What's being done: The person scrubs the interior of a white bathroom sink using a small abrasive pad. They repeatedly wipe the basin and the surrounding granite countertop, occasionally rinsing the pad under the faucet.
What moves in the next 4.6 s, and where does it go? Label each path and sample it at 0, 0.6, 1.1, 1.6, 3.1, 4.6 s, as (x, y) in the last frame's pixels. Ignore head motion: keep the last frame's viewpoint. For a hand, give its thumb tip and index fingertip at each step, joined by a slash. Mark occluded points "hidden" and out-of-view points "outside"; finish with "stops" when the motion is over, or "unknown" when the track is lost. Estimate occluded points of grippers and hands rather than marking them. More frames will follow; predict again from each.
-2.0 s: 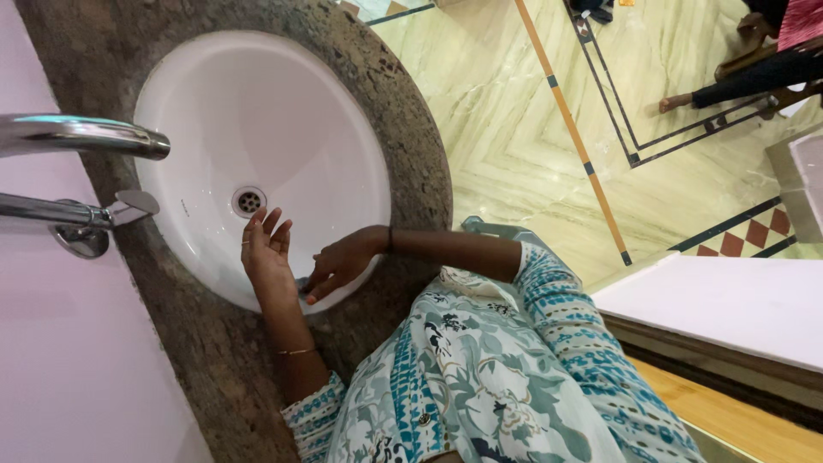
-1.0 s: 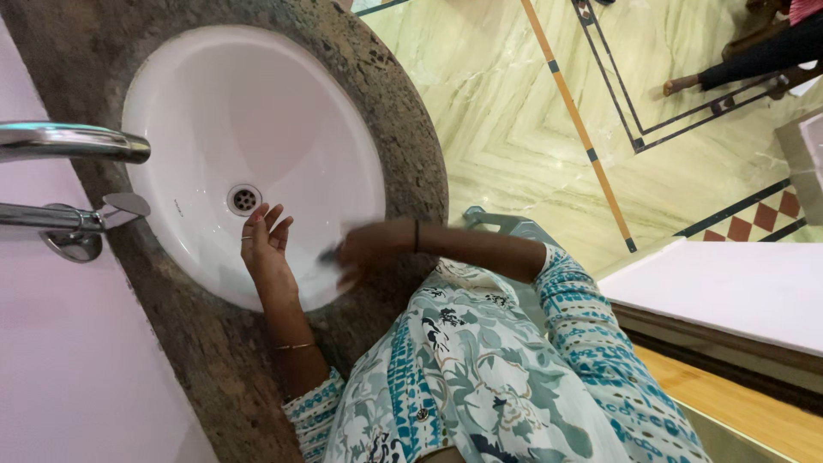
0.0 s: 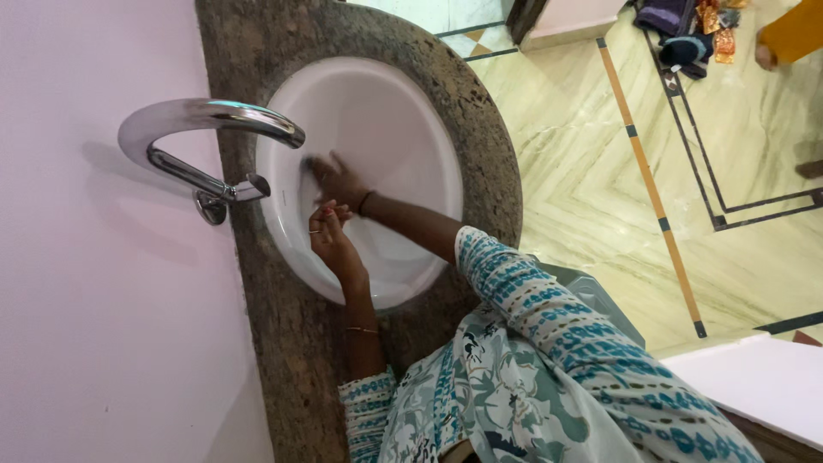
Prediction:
small dark green scrub pad: (309, 163) (416, 257) (446, 209) (433, 125) (337, 294) (411, 229)
left hand: (329, 210)/(333, 204) (335, 216)/(338, 209) (359, 216)/(365, 208) (355, 209)/(362, 203) (290, 229)/(289, 220) (422, 219)/(420, 214)
right hand: (316, 204)/(313, 166) (415, 259)/(439, 251) (430, 258)/(447, 216) (418, 173)/(434, 129) (372, 298)/(345, 304) (428, 250)/(425, 219)

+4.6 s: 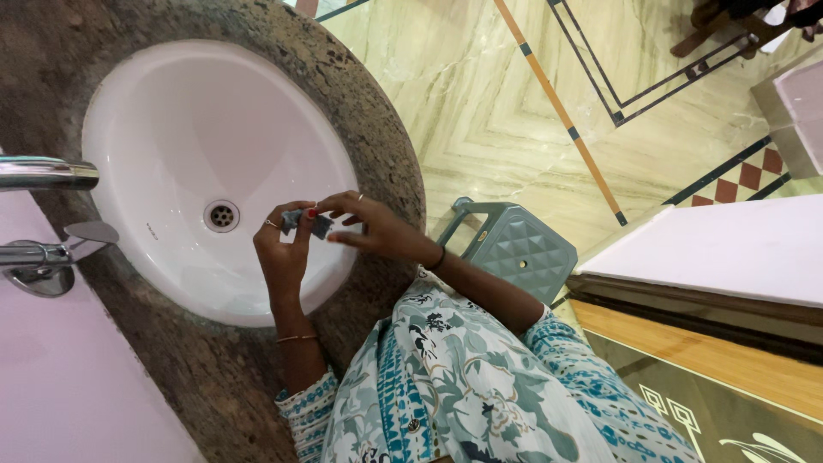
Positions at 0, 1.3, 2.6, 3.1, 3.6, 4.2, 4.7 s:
small dark green scrub pad: (306, 223) (328, 208) (189, 223) (321, 218) (192, 156) (326, 245) (260, 139)
left hand: (313, 208)/(311, 204) (327, 220)/(319, 213) (241, 227)/(212, 233) (313, 232)/(316, 224) (223, 170)/(214, 169) (319, 244)/(302, 269) (271, 168)/(266, 152)
right hand: (332, 240)/(319, 207) (344, 192)/(337, 161) (343, 196)/(337, 185) (342, 194)/(336, 174) (338, 201)/(345, 153) stops

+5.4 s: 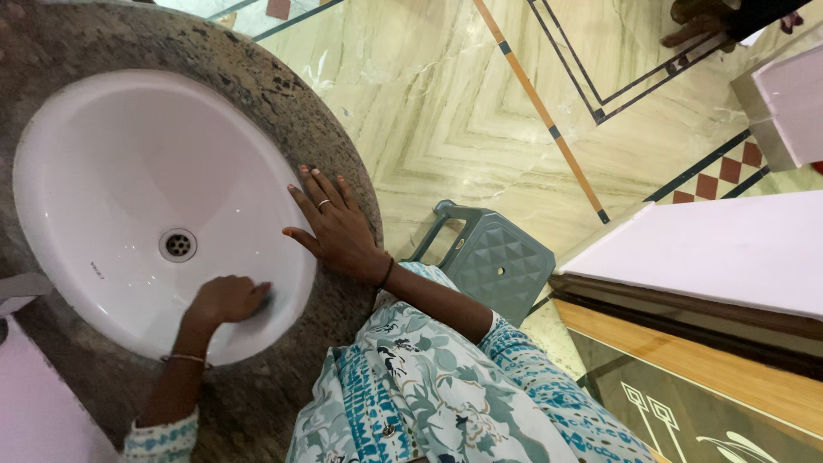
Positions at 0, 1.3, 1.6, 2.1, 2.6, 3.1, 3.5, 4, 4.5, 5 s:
small dark green scrub pad: (265, 297) (289, 251) (289, 253) (292, 252) (291, 252) (295, 274) (295, 242) (291, 277) (293, 271) (293, 269)
left hand: (263, 283)/(239, 308) (308, 282)/(293, 264) (309, 285)/(293, 265) (308, 288)/(286, 253) (284, 276)/(279, 251) (258, 271)/(245, 250) (257, 270)/(245, 249) (260, 269)/(251, 250) (261, 269)/(261, 253) (261, 268)/(268, 257)
right hand: (286, 232)/(293, 185) (292, 273)/(290, 259) (289, 278)/(293, 263) (288, 272)/(303, 257) (288, 283)/(294, 261) (296, 312)/(299, 283) (289, 271)/(301, 249) (281, 299)/(301, 283) stops

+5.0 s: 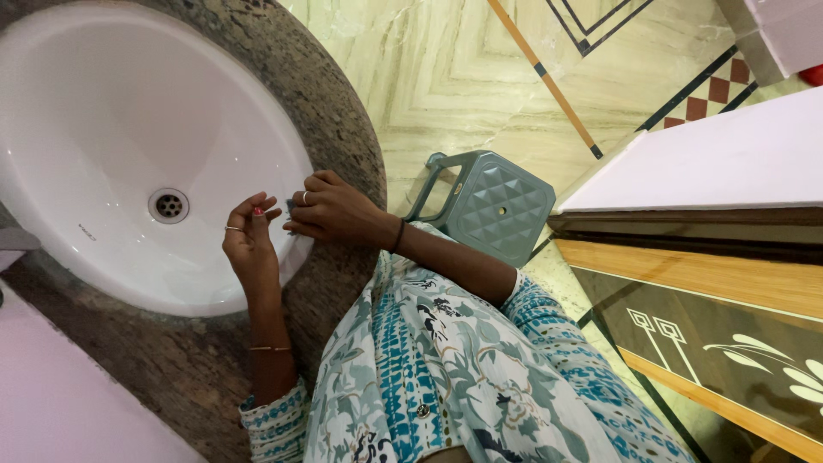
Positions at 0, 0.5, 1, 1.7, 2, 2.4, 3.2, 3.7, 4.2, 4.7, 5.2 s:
small dark green scrub pad: (292, 206) (295, 189) (296, 185) (256, 101) (182, 36) (85, 8) (153, 282) (285, 171) (283, 204) (275, 188) (268, 260)
left hand: (259, 208)/(263, 197) (284, 210)/(277, 191) (331, 222)/(293, 174) (292, 130)/(284, 134) (229, 56)/(207, 46) (131, 12)/(74, 1) (216, 273)/(150, 284) (305, 191)/(282, 172) (290, 197)/(284, 230) (285, 197)/(289, 198) (172, 235)/(198, 225)
right hand: (289, 232)/(305, 221) (300, 213)/(309, 201) (308, 205)/(307, 199) (332, 136)/(322, 121) (332, 138)/(320, 122) (331, 139)/(318, 122) (332, 140)/(320, 125) (334, 139)/(320, 123) (334, 138)/(321, 122) (291, 193)/(260, 185) (291, 257)/(287, 249)

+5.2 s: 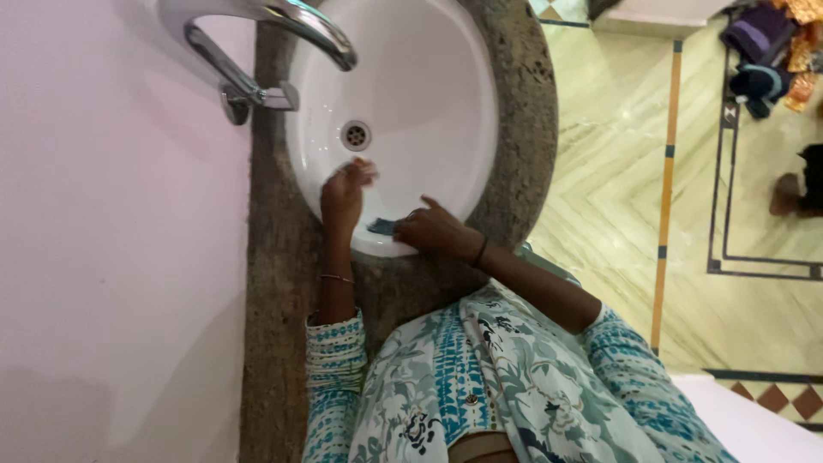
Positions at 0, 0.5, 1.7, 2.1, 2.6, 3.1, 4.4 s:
small dark green scrub pad: (383, 226) (349, 80) (476, 176) (496, 145) (465, 19) outside (465, 200)
left hand: (358, 164)/(371, 168) (316, 147)/(331, 141) (473, 214)/(478, 187) (488, 184)/(486, 150) (480, 59)/(463, 25) (373, 44)/(329, 5) (456, 199)/(451, 179)
right hand: (400, 238)/(401, 229) (362, 111)/(364, 83) (460, 222)/(466, 209) (491, 187)/(504, 164) (484, 186)/(497, 162) (475, 184)/(505, 150) (459, 220)/(467, 191)

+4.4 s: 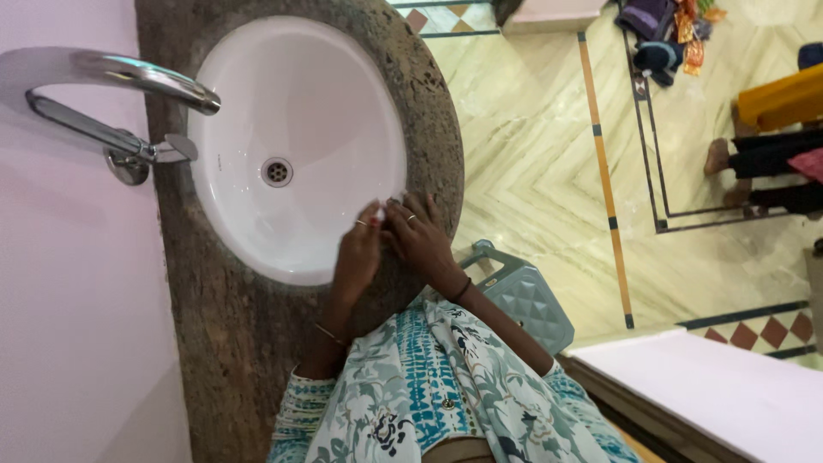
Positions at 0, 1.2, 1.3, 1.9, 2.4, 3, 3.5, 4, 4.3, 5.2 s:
small dark green scrub pad: (387, 213) (258, 41) (228, 93) (372, 219) (343, 188) (349, 70) (331, 243) (255, 147) (340, 212) (392, 119)
left hand: (375, 214)/(371, 196) (260, 200)/(255, 179) (261, 210)/(245, 185) (262, 222)/(259, 192) (258, 207)/(268, 184) (240, 207)/(250, 200) (249, 201)/(265, 187) (235, 205)/(252, 176) (240, 204)/(262, 175) (261, 194)/(287, 176)
right hand: (386, 233)/(387, 204) (275, 66)/(251, 49) (247, 95)/(217, 86) (363, 222)/(359, 226) (351, 218)/(355, 217) (369, 119)/(368, 115) (334, 257)/(322, 241) (277, 206)/(258, 174) (321, 232)/(303, 211) (371, 174)/(385, 130)

